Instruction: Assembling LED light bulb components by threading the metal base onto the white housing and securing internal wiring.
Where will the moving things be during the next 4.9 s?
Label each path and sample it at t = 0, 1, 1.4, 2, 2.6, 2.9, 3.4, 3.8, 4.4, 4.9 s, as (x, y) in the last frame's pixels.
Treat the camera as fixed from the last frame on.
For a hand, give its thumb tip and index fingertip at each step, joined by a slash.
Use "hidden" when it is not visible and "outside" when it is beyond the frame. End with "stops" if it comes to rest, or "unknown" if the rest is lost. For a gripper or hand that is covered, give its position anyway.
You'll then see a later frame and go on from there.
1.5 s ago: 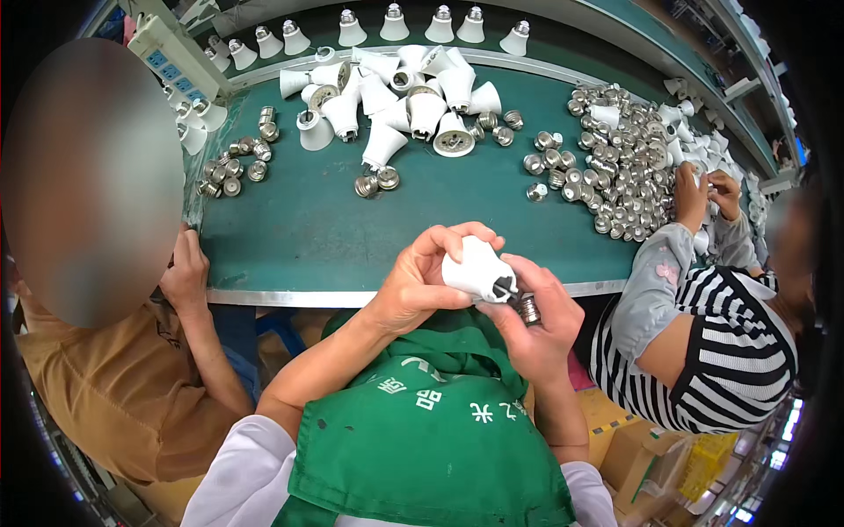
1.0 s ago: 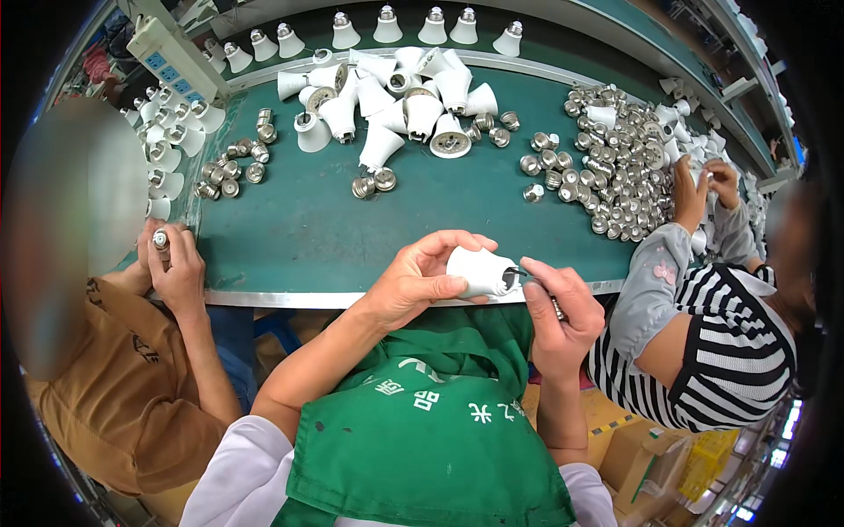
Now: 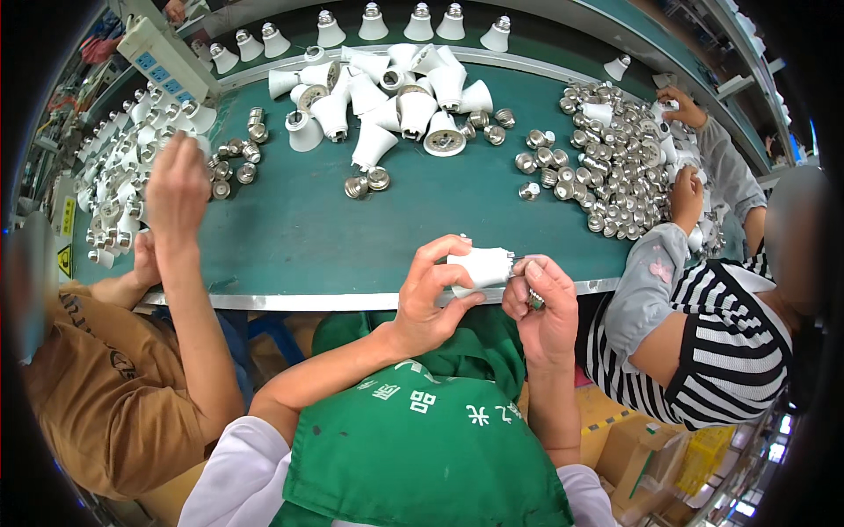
white bulb housing: (480, 267) (483, 275) (484, 280) (486, 284) (488, 293) (491, 297) (485, 280) (491, 305) (483, 280) (484, 284)
metal screw base: (535, 299) hidden hidden hidden (548, 319) (549, 318) (562, 296) (531, 283) (521, 291) (515, 299)
left hand: (479, 295)/(465, 282) (481, 296)/(466, 297) (476, 300)/(479, 304) (482, 319)/(479, 249) (478, 329)/(484, 255) (478, 339)/(486, 257) (473, 314)/(472, 250) (489, 336)/(489, 285) (478, 296)/(479, 258) (475, 286)/(481, 267)
right hand: (531, 266)/(522, 274) (525, 277)/(517, 279) (508, 284)/(508, 280) (521, 289)/(517, 288) (518, 305)/(521, 302) (517, 314)/(522, 311) (548, 308)/(554, 273) (522, 292)/(533, 269) (515, 310)/(520, 275) (504, 326)/(517, 285)

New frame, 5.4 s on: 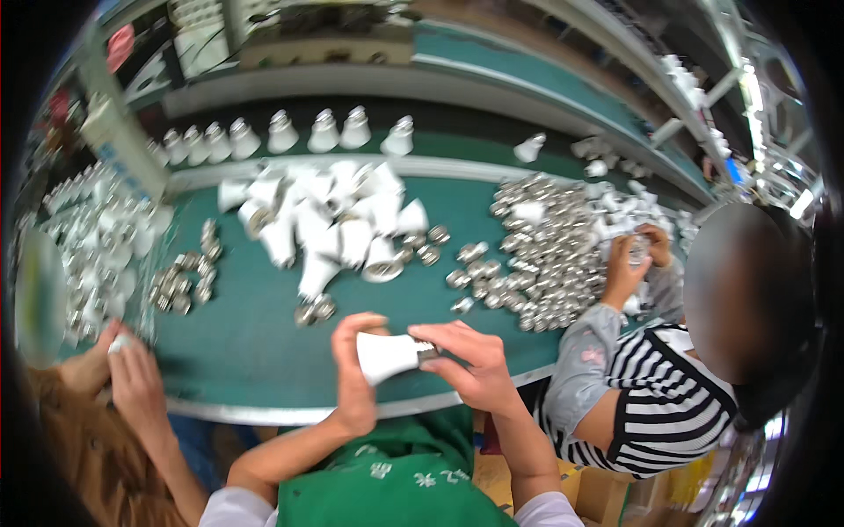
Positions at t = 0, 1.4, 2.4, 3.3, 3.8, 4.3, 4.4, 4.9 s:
white bulb housing: (386, 357) (423, 153) stops
metal screw base: (426, 350) (433, 135) stops
white bulb housing: (382, 261) (382, 261) (379, 343) (414, 392) (423, 396) (436, 404) stops
metal screw base: hidden (427, 277) (465, 290) hidden hidden hidden hidden (489, 416)
left hand: (362, 372)/(361, 329) (377, 356)/(366, 321) (388, 369)/(371, 322) (389, 387)/(418, 364) (390, 373)/(425, 375) (424, 402)/(433, 378) (418, 406)/(425, 377) (408, 394)/(420, 376)
right hand: (429, 355)/(424, 321) (421, 287)/(428, 268) (452, 305)/(455, 269) (454, 389)/(454, 384) (452, 395)/(448, 390) (459, 391)/(460, 391) (465, 388)/(462, 392) (459, 407)/(460, 400)

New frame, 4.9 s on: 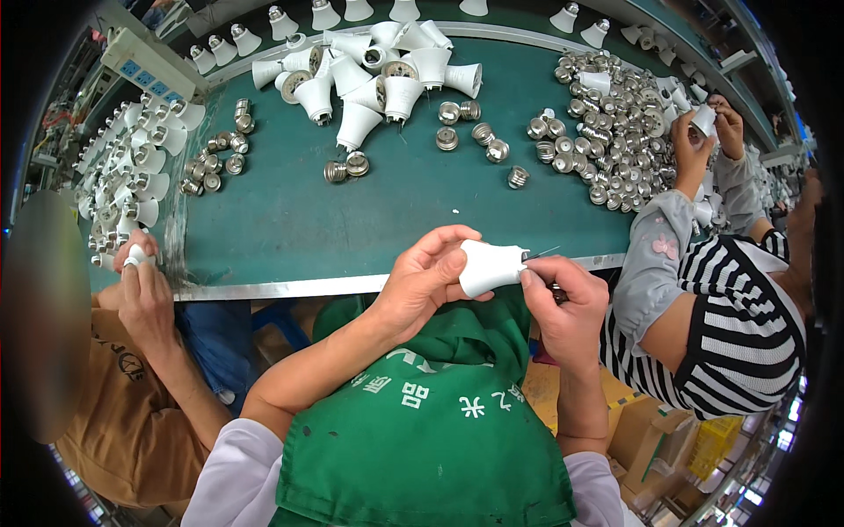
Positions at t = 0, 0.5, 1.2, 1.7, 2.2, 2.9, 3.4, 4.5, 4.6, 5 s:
white bulb housing: (491, 267) (492, 266) (479, 293) (487, 297) (465, 272) (443, 229) outside stops
metal screw base: (558, 294) (552, 287) (531, 261) (523, 272) (500, 290) (470, 207) outside outside stops
white bulb housing: (463, 79) (463, 79) (463, 79) (463, 79) (463, 79) (463, 79) (463, 79) (463, 210) (465, 225) (462, 237)
left hand: (463, 251)/(479, 236) (470, 264)/(473, 232) (496, 315)/(491, 275) (502, 314)/(505, 274) (455, 228)/(478, 240) (437, 217)/(463, 231) (377, 192)/(354, 166) (422, 188)/(474, 191) (422, 206)/(471, 200) (452, 256)/(463, 204)
right hand: (523, 277)/(525, 269) (521, 287)/(522, 282) (524, 263)/(540, 239) (529, 279)/(539, 255) (504, 312)/(522, 276) (491, 274)/(502, 232) (523, 5)/outside (467, 237)/(467, 183) (470, 256)/(468, 193) (518, 254)/(517, 241)

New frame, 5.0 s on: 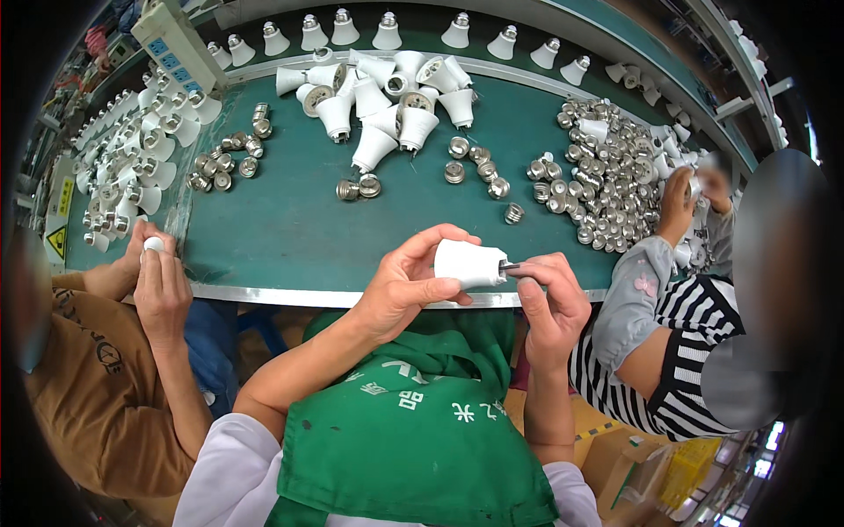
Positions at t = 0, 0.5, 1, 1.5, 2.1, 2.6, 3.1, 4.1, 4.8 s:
white bulb housing: (468, 265) (472, 278) (472, 280) (473, 282) (450, 258) (440, 259) (473, 306) (458, 288) (484, 275)
metal screw base: (514, 213) (514, 213) (514, 213) (514, 213) (514, 213) (518, 239) (515, 276) (498, 305) (523, 280)
left hand: (459, 281)/(470, 235) (455, 283)/(470, 251) (454, 283)/(465, 253) (456, 287)/(468, 255) (433, 251)/(445, 242) (426, 264)/(428, 235) (485, 336)/(479, 282) (443, 245)/(467, 267) (465, 249)/(486, 249)
right hand: (515, 284)/(515, 273) (500, 301)/(502, 284) (515, 283)/(506, 282) (504, 292)/(507, 287) (541, 234)/(539, 229) (506, 250)/(517, 223) (509, 282)/(525, 256) (488, 325)/(504, 284) (505, 300)/(513, 259)

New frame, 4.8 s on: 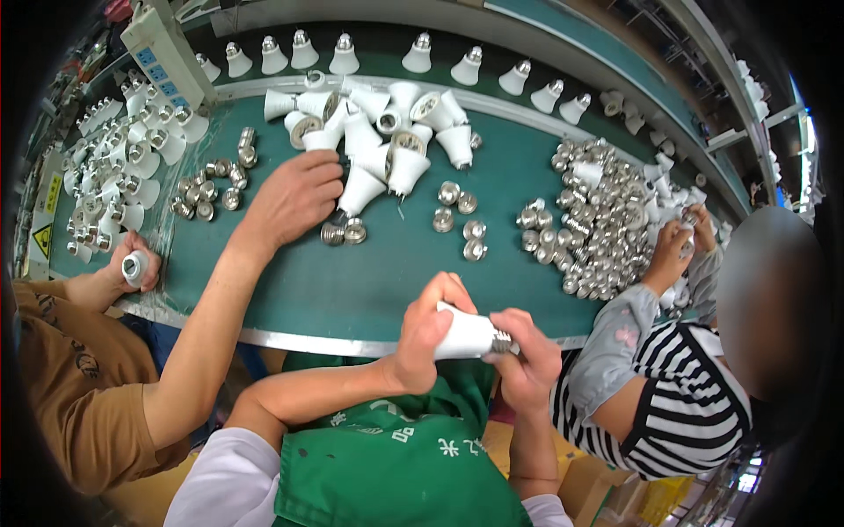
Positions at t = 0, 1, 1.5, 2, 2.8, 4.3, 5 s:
white bulb housing: (463, 333) (489, 63) stops
metal screw base: (501, 343) (499, 48) stops
white bulb housing: (456, 145) (456, 145) (466, 145) (421, 251) (421, 321) (462, 336) (465, 346)
metal screw base: hidden hidden hidden hidden (487, 348) (527, 346) (525, 353)
left hand: (445, 318)/(466, 309) (447, 305)/(444, 276) (446, 287)/(443, 264) (430, 233)/(410, 190) (401, 267)/(428, 287) (446, 329)/(452, 289) (448, 351)/(458, 294)
right hand: (482, 355)/(492, 319) (491, 91)/(502, 79) (464, 163)/(476, 146) (430, 257)/(439, 218) (454, 327)/(459, 315) (498, 328)/(492, 325) (495, 339)/(495, 339)

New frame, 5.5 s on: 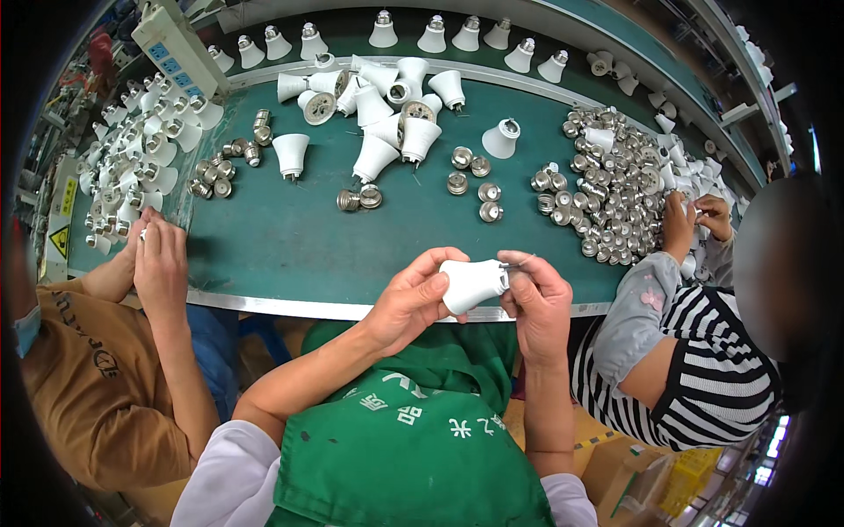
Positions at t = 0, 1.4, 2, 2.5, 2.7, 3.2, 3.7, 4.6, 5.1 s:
white bulb housing: (472, 283) (456, 287) (465, 305) (440, 281) (441, 284) (447, 322) (549, 52) hidden hidden
metal screw base: hidden (508, 270) (512, 285) (482, 300) (482, 302) (484, 338) (574, 60) hidden hidden
white bulb housing: (501, 138) (501, 138) (501, 138) (501, 138) (501, 138) (501, 138) (501, 138) (487, 139) (449, 202)
left hand: (446, 273)/(467, 262) (455, 313)/(453, 257) (477, 331)/(481, 280) (419, 248)/(448, 260) (424, 255)/(447, 262) (429, 295)/(454, 300) (429, 246)/(410, 205) (434, 230)/(427, 200) (395, 190)/(432, 197)
right hand: (509, 277)/(503, 254) (497, 282)/(504, 243) (503, 289)/(520, 266) (472, 321)/(486, 280) (475, 321)/(489, 281) (467, 341)/(479, 306) (568, 67)/(583, 56) (460, 161)/(485, 130) (439, 238)/(433, 161)

